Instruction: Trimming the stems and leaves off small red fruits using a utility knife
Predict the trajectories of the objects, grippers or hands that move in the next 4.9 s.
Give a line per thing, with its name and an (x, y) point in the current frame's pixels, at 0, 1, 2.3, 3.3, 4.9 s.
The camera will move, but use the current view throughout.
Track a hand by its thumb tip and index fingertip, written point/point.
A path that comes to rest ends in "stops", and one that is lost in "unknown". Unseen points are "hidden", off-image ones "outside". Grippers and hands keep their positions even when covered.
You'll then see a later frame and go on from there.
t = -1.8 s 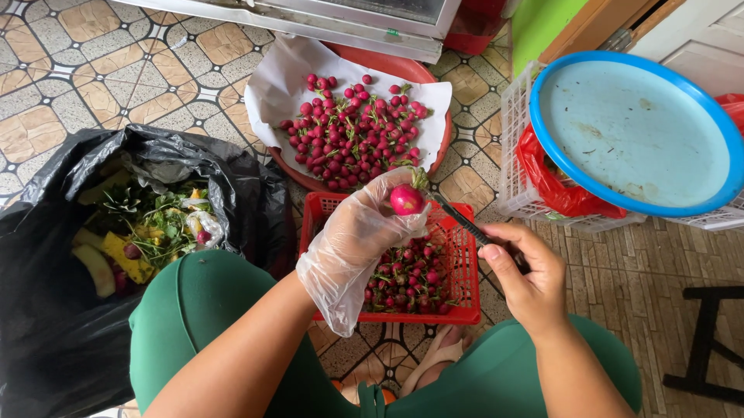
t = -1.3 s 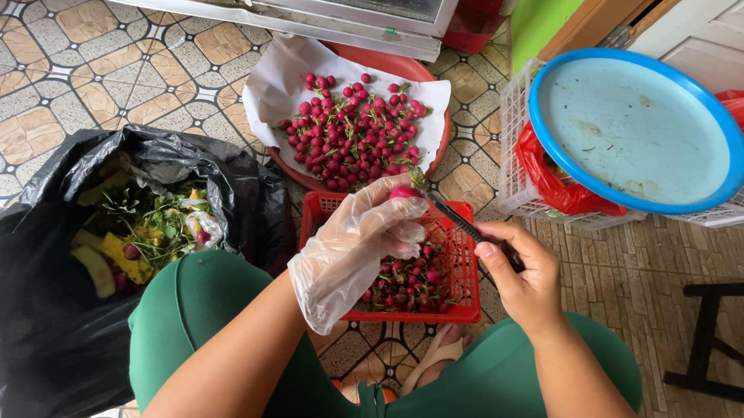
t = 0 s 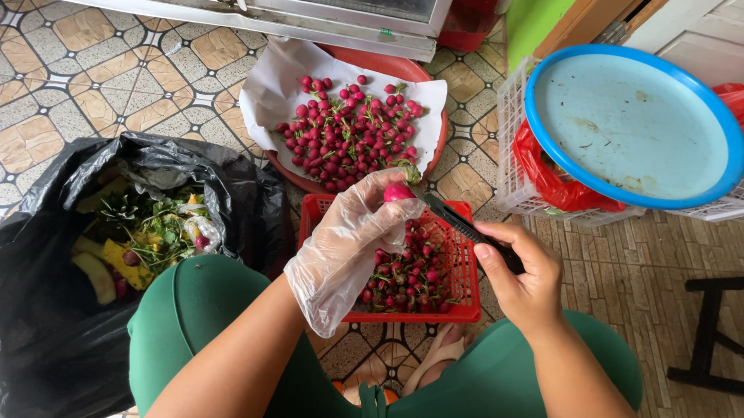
black utility knife: (467, 229) (465, 227) (465, 229) (460, 236) (508, 156)
round red radish with short stem: (398, 193) (400, 199) (394, 199) (390, 207) outside
left hand: (409, 200)/(410, 180) (412, 208)/(423, 209) (410, 208)/(418, 194) (389, 209)/(406, 189) outside
right hand: (482, 244)/(479, 228) (478, 240)/(474, 222) (479, 243)/(474, 224) (479, 252)/(472, 234) (531, 191)/(521, 197)

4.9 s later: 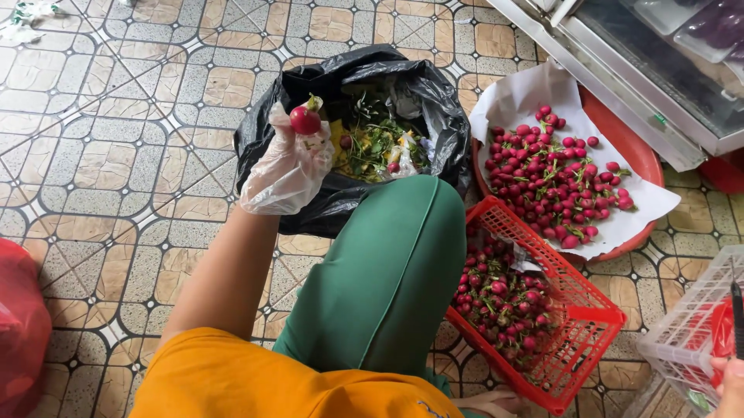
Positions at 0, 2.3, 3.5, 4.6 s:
black utility knife: (737, 316) hidden (708, 343) (698, 354)
left hand: (277, 116)/(314, 100) (509, 278)/(487, 261) (563, 316)/(543, 316) (461, 312)/(455, 294)

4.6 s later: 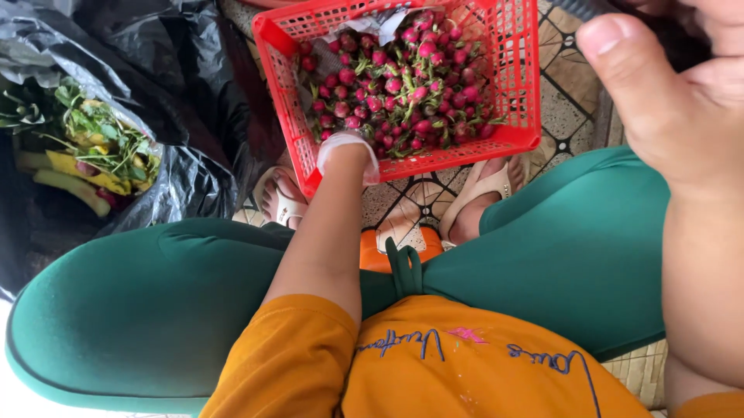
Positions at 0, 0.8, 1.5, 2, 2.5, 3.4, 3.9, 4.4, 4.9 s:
black utility knife: (599, 8) (569, 41) (539, 73) (539, 78) (548, 69) (595, 45) (589, 45) (618, 16) outside
small red radish with green stem: hidden (380, 77) (403, 67) (408, 69) (396, 67) (333, 96) (351, 78) hidden hidden
left hand: (367, 177)/(350, 159) (414, 102)/(405, 79) (437, 99)/(414, 47) (441, 100)/(414, 40) (430, 95)/(415, 35) (344, 109)/(367, 100) (343, 79)/(381, 61) outside (352, 116)/(354, 121)

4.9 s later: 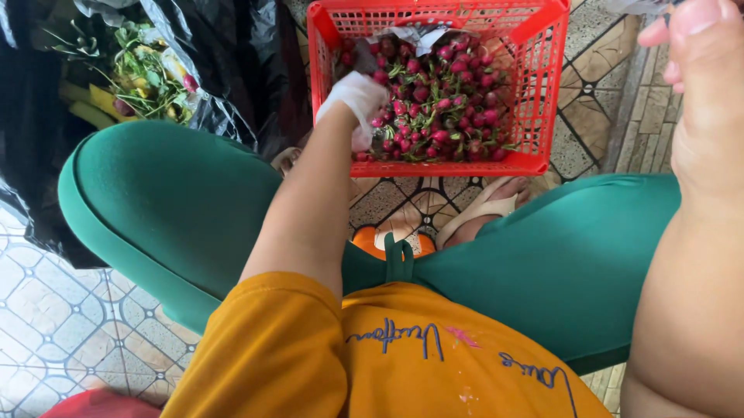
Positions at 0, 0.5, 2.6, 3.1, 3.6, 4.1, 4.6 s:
black utility knife: (656, 10) outside hidden hidden hidden (629, 24) (561, 70)
pink-red radish with long stems: hidden hidden hidden (395, 98) (466, 72) (451, 116) (418, 106)
left hand: (377, 108)/(378, 113) (363, 134)/(360, 137) (361, 150)/(363, 143) (403, 108)/(396, 103) (466, 69)/(486, 58) (466, 95)/(479, 90) (428, 104)/(411, 93)
right hand: (700, 8)/(669, 26) (696, 16)/(675, 7) unknown

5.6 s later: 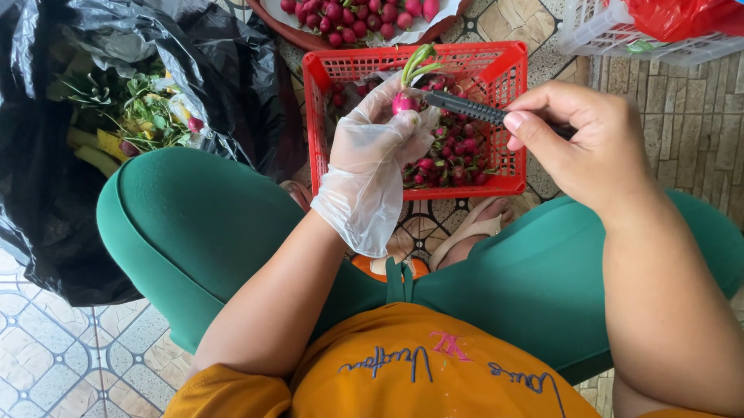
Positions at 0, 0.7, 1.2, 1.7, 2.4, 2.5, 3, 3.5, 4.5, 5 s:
black utility knife: (488, 114) (494, 114) (500, 111) (506, 107) (502, 115) (502, 115) (503, 107) (500, 106) (506, 93) (515, 85)
pink-red radish with long stems: (405, 104) (411, 107) (413, 110) (414, 109) (407, 110) (406, 110) (418, 112) (422, 108) (416, 121) (405, 119)
left hand: (417, 117)/(410, 78) (421, 120)/(422, 85) (420, 123)/(424, 85) (408, 107)/(427, 84) (415, 107)/(422, 119) (416, 108)/(419, 121) (409, 112)/(437, 95) (419, 112)/(434, 100) (422, 129)/(430, 92) (429, 120)/(423, 110)
right hand: (513, 117)/(507, 120) (519, 116)/(516, 124) (525, 113)/(520, 124) (531, 111)/(527, 123) (529, 114)/(525, 126) (530, 112)/(526, 125) (529, 110)/(527, 121) (525, 110)/(522, 113) (534, 101)/(533, 109) (543, 94)/(542, 96)

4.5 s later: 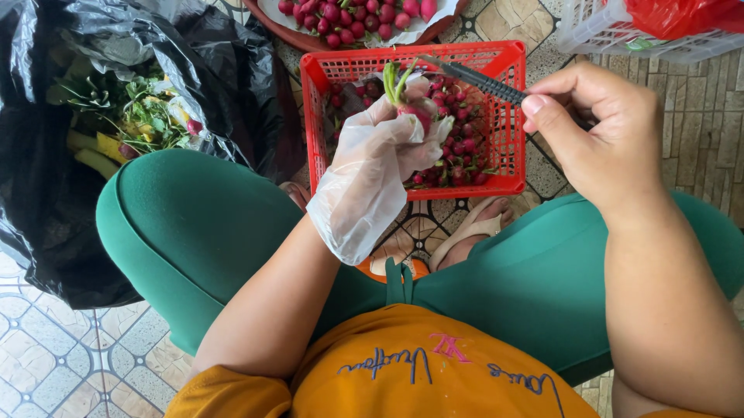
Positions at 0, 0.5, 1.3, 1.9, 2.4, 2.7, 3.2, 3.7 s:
black utility knife: (502, 89) (511, 81) (500, 94) (496, 98) (497, 99) (493, 105) (497, 96) (498, 93)
pink-red radish with long stems: (413, 118) (402, 116) (406, 118) (397, 117) (395, 118) (393, 119) (399, 114) (401, 121)
left hand: (419, 127)/(426, 89) (426, 117)/(420, 107) (412, 113)/(427, 90) (408, 110)/(414, 80) (409, 112)/(416, 85) (406, 114)/(414, 87) (403, 109)/(413, 79) (379, 97)/(419, 83)
right hand: (531, 97)/(529, 105) (540, 90)/(539, 92) (527, 101)/(525, 108) (524, 103)/(520, 113) (523, 105)/(520, 109) (518, 111)/(515, 110) (526, 104)/(524, 105) (527, 101)/(528, 105)

